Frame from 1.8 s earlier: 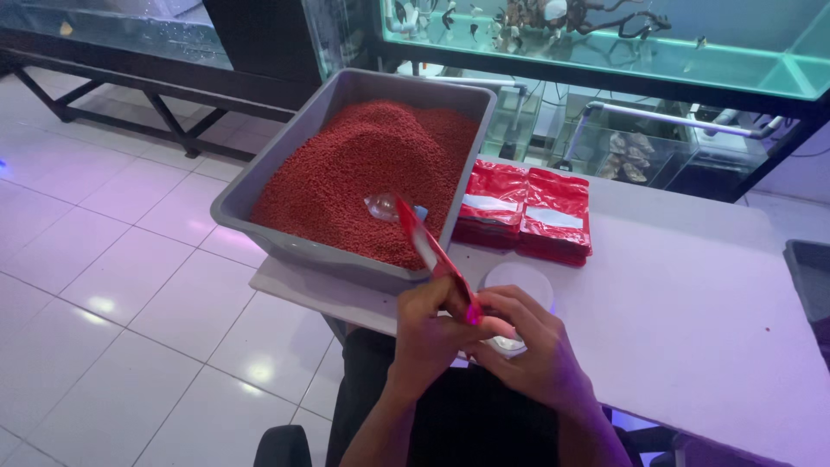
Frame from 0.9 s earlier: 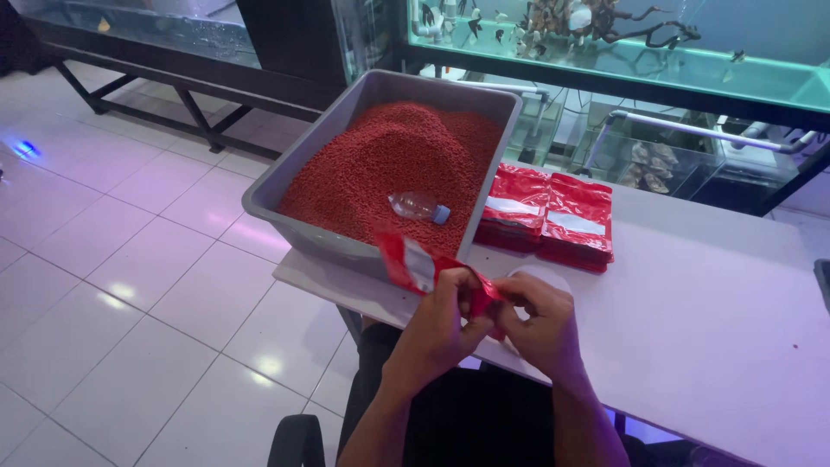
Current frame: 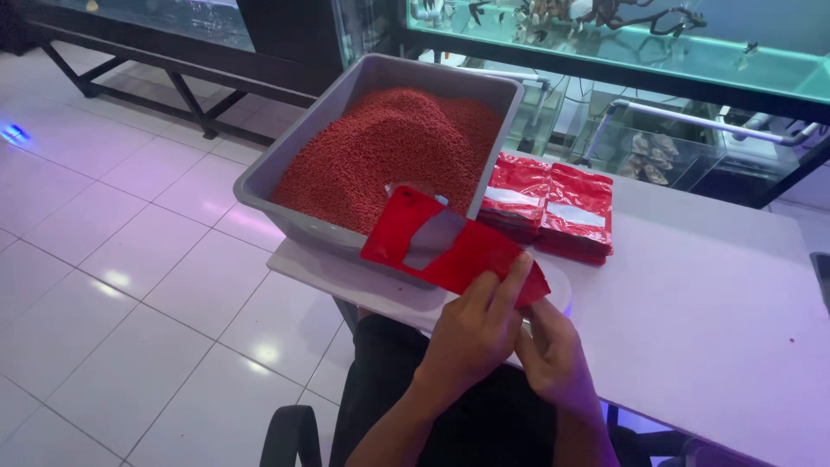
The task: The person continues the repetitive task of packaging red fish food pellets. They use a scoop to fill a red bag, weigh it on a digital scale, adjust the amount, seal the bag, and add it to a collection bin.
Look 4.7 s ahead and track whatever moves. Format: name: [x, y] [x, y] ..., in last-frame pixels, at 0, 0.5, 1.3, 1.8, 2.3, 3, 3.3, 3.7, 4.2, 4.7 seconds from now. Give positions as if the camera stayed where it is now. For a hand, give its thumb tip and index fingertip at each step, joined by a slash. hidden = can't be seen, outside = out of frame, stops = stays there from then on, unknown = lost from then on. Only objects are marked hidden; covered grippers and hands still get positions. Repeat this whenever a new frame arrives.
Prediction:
red stand-up pouch with clear window: [454, 252] [514, 250] [517, 265] [496, 239] [463, 221] [390, 149] [383, 144] stops
clear cut-bottle scoop with blue cap: [418, 196] [418, 196] [418, 196] [418, 196] [422, 194] [425, 191] [427, 191] [460, 201] [420, 207] [462, 137]
left hand: [510, 298]/[523, 256] [460, 245]/[429, 205] [441, 238]/[451, 226] [510, 301]/[512, 243] [493, 269]/[461, 187] [428, 205]/[376, 106] [420, 189]/[374, 106] [415, 185]/[375, 114] [415, 188]/[376, 116] [415, 176]/[368, 111]
right hand: [505, 325]/[498, 297] [535, 338]/[547, 279] [573, 305]/[570, 284] [516, 307]/[518, 275] [508, 263]/[533, 213] [434, 217]/[436, 211] [440, 207]/[430, 180] [463, 210]/[476, 213] [431, 215]/[433, 213] [485, 150]/[465, 130]

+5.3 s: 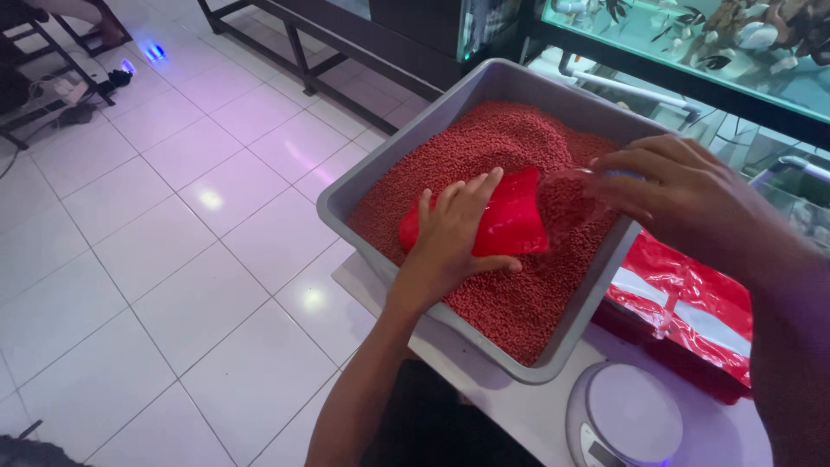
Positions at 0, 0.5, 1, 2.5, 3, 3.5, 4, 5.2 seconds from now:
red stand-up pouch with clear window: [493, 218] [491, 215] [482, 209] [483, 208] [479, 204] stops
clear cut-bottle scoop with blue cap: [577, 195] [606, 194] [518, 286] [568, 159] [582, 186] [500, 264] [535, 224] [531, 237]
left hand: [526, 268]/[499, 172] [524, 257]/[490, 171] [516, 253]/[476, 162] [517, 255]/[476, 167] [513, 246]/[469, 166] [512, 253]/[466, 163] stops
right hand: [623, 214]/[587, 186] [675, 224]/[621, 170] [549, 301]/[550, 298] [604, 184]/[589, 137] [600, 208]/[601, 175] [532, 271]/[522, 263] [553, 238]/[548, 218] [561, 230]/[537, 217]

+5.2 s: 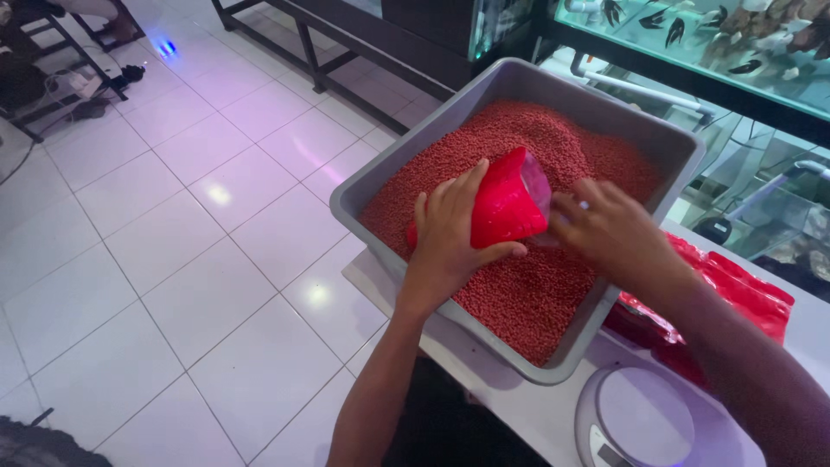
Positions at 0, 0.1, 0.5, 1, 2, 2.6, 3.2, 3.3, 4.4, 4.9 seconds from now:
clear cut-bottle scoop with blue cap: [547, 239] [544, 243] [532, 259] [630, 154] hidden [579, 196] [574, 170] [570, 163] [540, 241] [622, 154]
right hand: [578, 232]/[554, 218] [542, 261]/[521, 257] [546, 275]/[535, 244] [643, 187]/[658, 132] [546, 226]/[535, 233] [595, 214]/[583, 182] [612, 187]/[605, 155] [606, 171]/[606, 149] [562, 254]/[549, 238] [636, 188]/[647, 129]

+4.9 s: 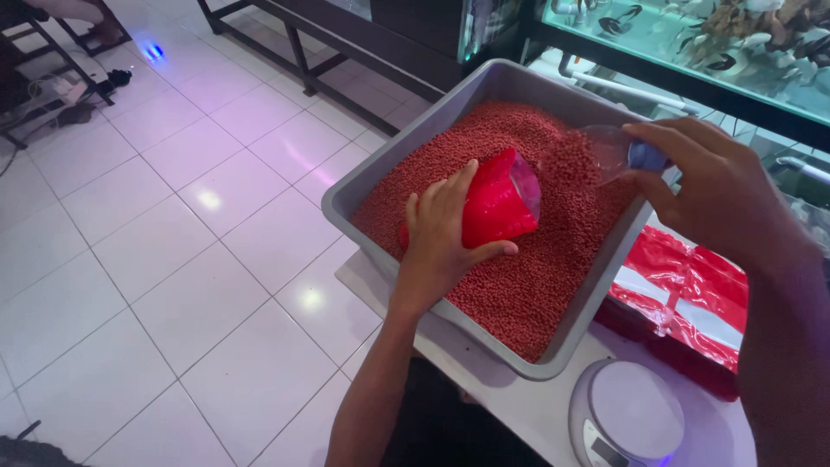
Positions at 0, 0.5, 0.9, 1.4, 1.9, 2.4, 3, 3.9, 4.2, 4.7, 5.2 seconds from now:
clear cut-bottle scoop with blue cap: [607, 154] [581, 143] [566, 191] [551, 237] [586, 167] [596, 182] [495, 279] [615, 162] [563, 173] [587, 164] [506, 266]
right hand: [621, 188]/[630, 129] [616, 141]/[612, 131] [562, 269]/[513, 250] [573, 245]/[556, 217] [618, 181]/[613, 139] [643, 210]/[606, 156] [527, 288]/[536, 282] [638, 178]/[633, 135] [593, 185]/[584, 163] [621, 178]/[606, 146] [526, 292]/[522, 277]

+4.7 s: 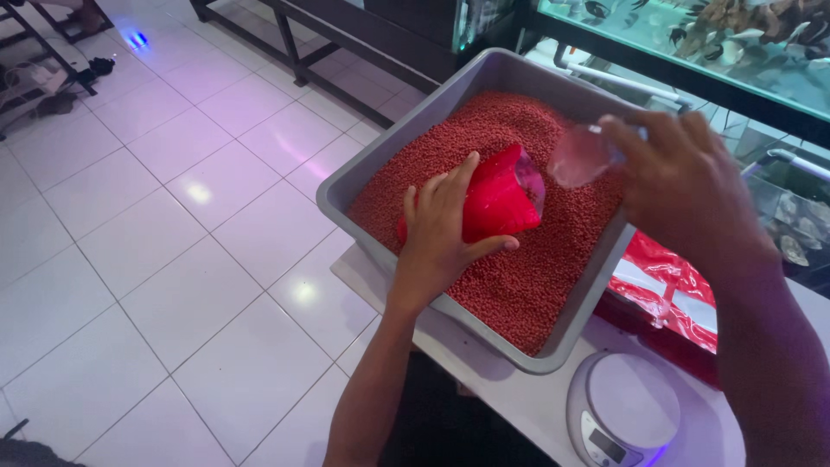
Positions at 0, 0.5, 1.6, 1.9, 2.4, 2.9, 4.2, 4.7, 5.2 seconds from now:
red stand-up pouch with clear window: [486, 202] [483, 204] [481, 209] [476, 201] [523, 212] [760, 330] outside outside [694, 418]
clear cut-bottle scoop with blue cap: [586, 153] [503, 257] [556, 159] [594, 139] [520, 256] stops
left hand: [520, 243]/[476, 157] [518, 246]/[471, 154] [517, 240]/[473, 156] [506, 231]/[463, 150] [557, 248]/[490, 171] [697, 334]/[686, 259] outside outside/[790, 459] [650, 396]/[680, 382]
right hand: [622, 168]/[607, 134] [524, 284]/[519, 268] [589, 173]/[587, 154] [627, 167]/[633, 143] [521, 326]/[550, 238] [728, 377]/[686, 373] outside outside [705, 440]/[690, 414]

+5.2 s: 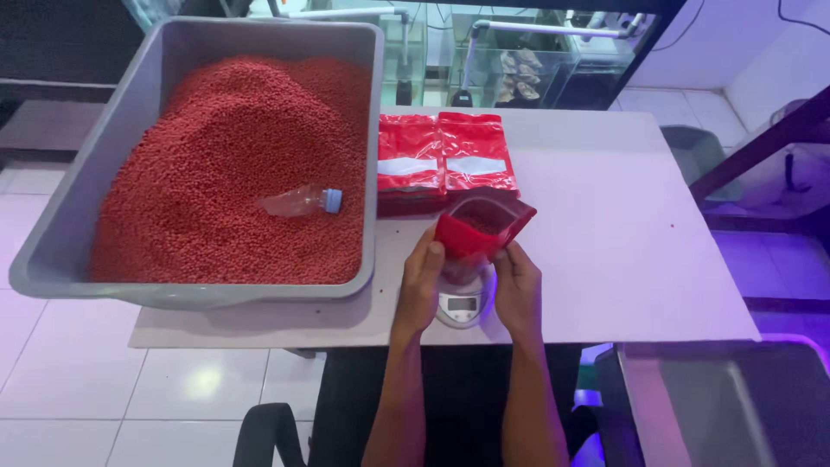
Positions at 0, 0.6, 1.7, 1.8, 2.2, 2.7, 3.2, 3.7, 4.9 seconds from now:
red stand-up pouch with clear window: [475, 236] [472, 233] [459, 231] [442, 228] [412, 227] [399, 228] [392, 229] [394, 229] [472, 233]
left hand: [437, 242]/[458, 218] [410, 266]/[407, 216] [462, 263]/[434, 224] [453, 262]/[423, 225] [415, 264]/[392, 223] [410, 272]/[388, 225] [407, 273]/[384, 228] [405, 273]/[386, 226] [465, 264]/[444, 225]
right hand: [498, 247]/[483, 237] [528, 270]/[532, 232] [470, 279]/[484, 244] [459, 289]/[487, 238] [458, 293]/[528, 230] [466, 272]/[523, 216] [462, 267]/[514, 213] [464, 271]/[514, 215] [463, 282]/[482, 248]

